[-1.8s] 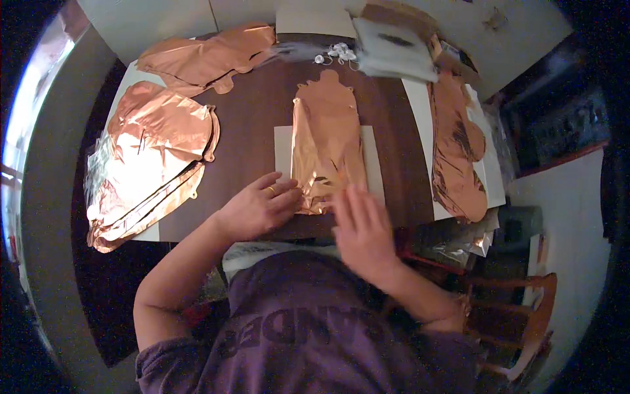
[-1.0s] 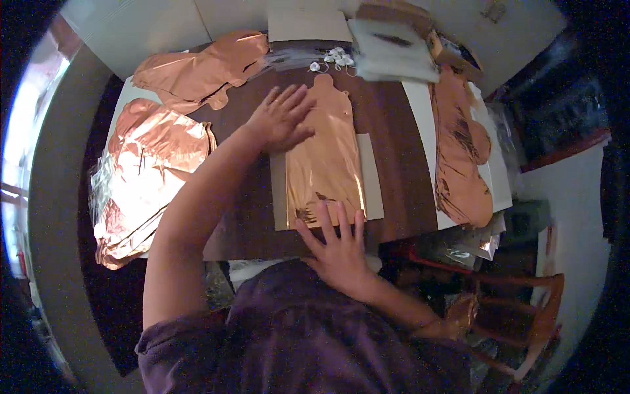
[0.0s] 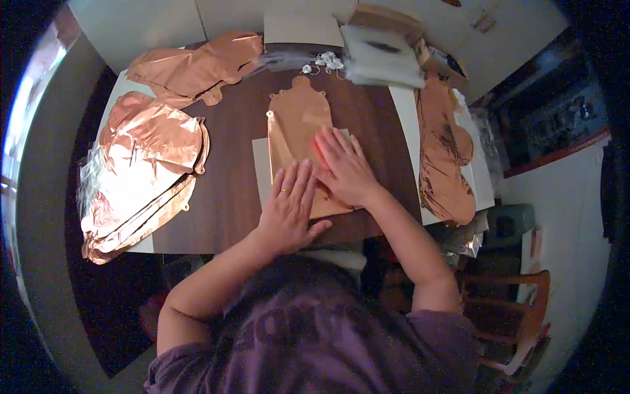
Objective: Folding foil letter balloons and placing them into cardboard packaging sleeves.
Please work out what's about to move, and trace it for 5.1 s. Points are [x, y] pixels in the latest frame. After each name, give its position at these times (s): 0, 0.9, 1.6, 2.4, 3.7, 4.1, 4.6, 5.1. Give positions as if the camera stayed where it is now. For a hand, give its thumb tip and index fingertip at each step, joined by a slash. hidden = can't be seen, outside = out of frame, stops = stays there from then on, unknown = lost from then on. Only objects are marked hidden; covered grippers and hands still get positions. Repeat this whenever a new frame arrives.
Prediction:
rose-gold foil letter balloon: [305, 148] [315, 172] [310, 174] [314, 173] [309, 157] [307, 159] [308, 161] [331, 159]
cardboard backing card: [309, 175] [309, 175] [299, 190] [327, 206] [321, 195] [327, 200] stops
left hand: [330, 223]/[313, 172] [301, 234]/[314, 200] [291, 245]/[302, 214] [299, 237]/[306, 210] [282, 227]/[292, 198] [286, 225]/[288, 205] [282, 227]/[286, 204] [288, 200]/[279, 175]
right hand: [318, 168]/[322, 134] [358, 241]/[361, 238] [351, 196]/[349, 196] [370, 232]/[367, 229] [321, 232]/[306, 213] [326, 235]/[313, 215] [356, 189]/[355, 189] [357, 197]/[359, 208]

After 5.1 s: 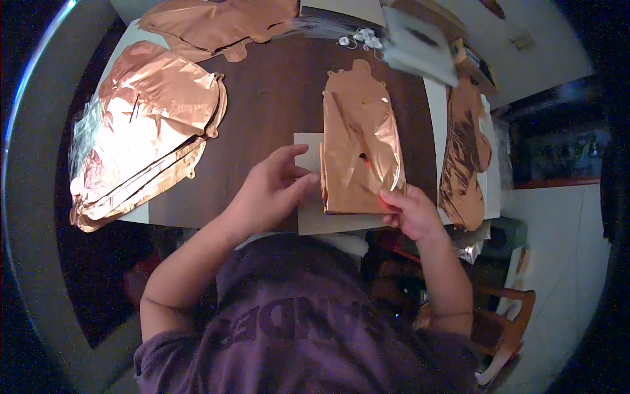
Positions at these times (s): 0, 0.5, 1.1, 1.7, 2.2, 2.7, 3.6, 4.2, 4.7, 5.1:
rose-gold foil letter balloon: [360, 141] [357, 141] [350, 140] [351, 142] [346, 140] [349, 140] [349, 138] [341, 138] stops
left hand: [312, 179]/[304, 149] [324, 182]/[310, 135] [317, 202]/[331, 183] [314, 223]/[333, 198] [312, 227]/[333, 199] [316, 219]/[331, 186] [328, 202]/[329, 168] [324, 203]/[323, 162] [324, 204]/[321, 160] [327, 210]/[321, 160]
right hand: [383, 187]/[380, 198] [384, 184]/[380, 187] [377, 183]/[379, 188] [378, 161]/[373, 159] [375, 183]/[388, 150] [317, 250]/[323, 207] [325, 242]/[318, 215] [337, 240]/[321, 215] [321, 252]/[321, 212] [323, 253]/[339, 206]

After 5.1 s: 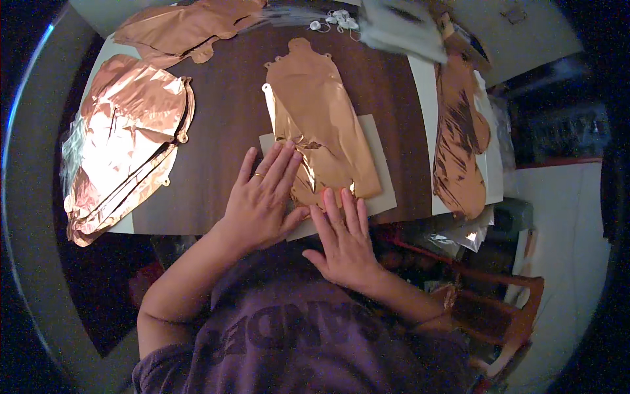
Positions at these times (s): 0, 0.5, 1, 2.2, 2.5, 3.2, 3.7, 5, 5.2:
rose-gold foil letter balloon: [317, 128] [316, 129] [312, 127] [329, 159] [330, 169] [319, 211] [318, 223] [308, 191] [313, 192]
cardboard backing card: [328, 176] [327, 175] [328, 175] [320, 212] [321, 224] [311, 261] [309, 271] [305, 202] [310, 202]
left hand: [305, 207]/[295, 154] [303, 208]/[294, 153] [304, 211]/[295, 155] [311, 236]/[307, 174] [307, 248]/[308, 183] [284, 226]/[264, 158] [267, 237]/[271, 206] [310, 205]/[313, 153] [312, 207]/[317, 155]
right hand: [307, 252]/[318, 201] [339, 231]/[364, 185] [323, 180]/[336, 130] [368, 224]/[392, 209] [355, 235]/[346, 231] [369, 215]/[358, 197] [368, 236]/[366, 210] [370, 162]/[384, 159] [375, 230]/[378, 229]

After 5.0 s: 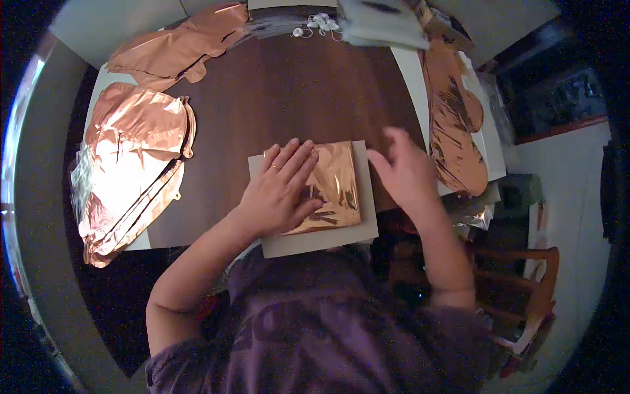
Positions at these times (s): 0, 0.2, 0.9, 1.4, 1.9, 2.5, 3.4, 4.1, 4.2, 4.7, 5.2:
rose-gold foil letter balloon: [315, 189] [320, 189] [313, 196] [313, 187] [310, 175] [303, 176] [305, 179] [302, 173] [302, 174] [302, 175] [309, 179]
cardboard backing card: [313, 199] [318, 199] [319, 201] [322, 192] [318, 182] [311, 186] [310, 186] [308, 185] [309, 184] [317, 199] [364, 115]
left hand: [318, 202]/[316, 152] [321, 203]/[320, 154] [298, 166]/[301, 151] [303, 143]/[297, 132] [310, 186]/[304, 142] [305, 197]/[296, 141] [270, 231]/[264, 158] [275, 213]/[283, 176] [274, 211]/[281, 177] [267, 204]/[281, 178] [274, 201]/[286, 180]
right hand: [371, 155]/[384, 151] [384, 220]/[387, 220] [360, 223]/[360, 222] [363, 210]/[364, 212] [358, 200]/[360, 204] [294, 173]/[306, 130] [295, 177]/[309, 128] [336, 156]/[345, 123] [373, 172]/[378, 161] [375, 227]/[370, 223] [409, 156]/[409, 155]

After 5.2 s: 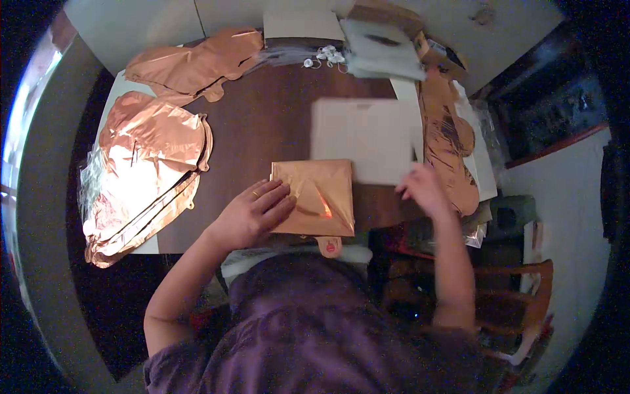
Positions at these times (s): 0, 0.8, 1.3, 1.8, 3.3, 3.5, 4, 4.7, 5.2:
cardboard backing card: [362, 141] [310, 191] [306, 198] stops
left hand: [280, 218]/[292, 198] [279, 213]/[290, 190] [280, 210]/[290, 187] [305, 242]/[297, 179] [312, 235]/[301, 170] [311, 234]/[300, 170] [312, 234]/[301, 169] [311, 236]/[301, 169] [310, 231]/[294, 167]
right hand: [402, 178]/[402, 177] [354, 151]/[351, 142] [344, 153]/[342, 156] [345, 157]/[345, 162] [339, 163]/[348, 168] [343, 162]/[356, 162] [342, 158]/[338, 153] [351, 168]/[345, 159] [312, 198]/[320, 152]

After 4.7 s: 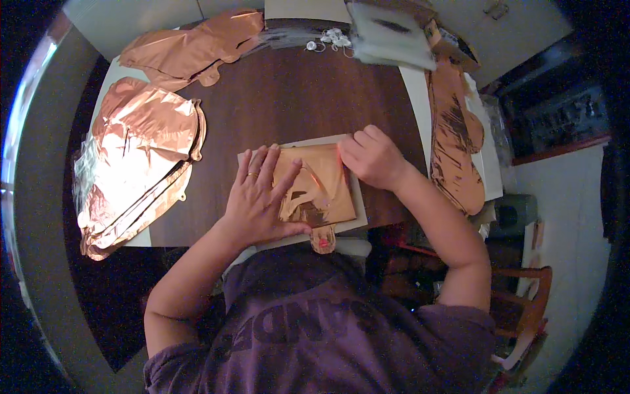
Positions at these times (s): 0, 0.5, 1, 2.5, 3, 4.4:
left hand: [307, 230]/[299, 159] [306, 225]/[291, 157] [250, 174]/[266, 150] [264, 154]/[265, 171] [273, 182]/[254, 176] [307, 218]/[290, 160]
right hand: [352, 159]/[346, 150] [310, 190]/[320, 141] [316, 190]/[323, 143] [306, 193]/[321, 139] [309, 190]/[322, 141] [308, 212]/[315, 156]

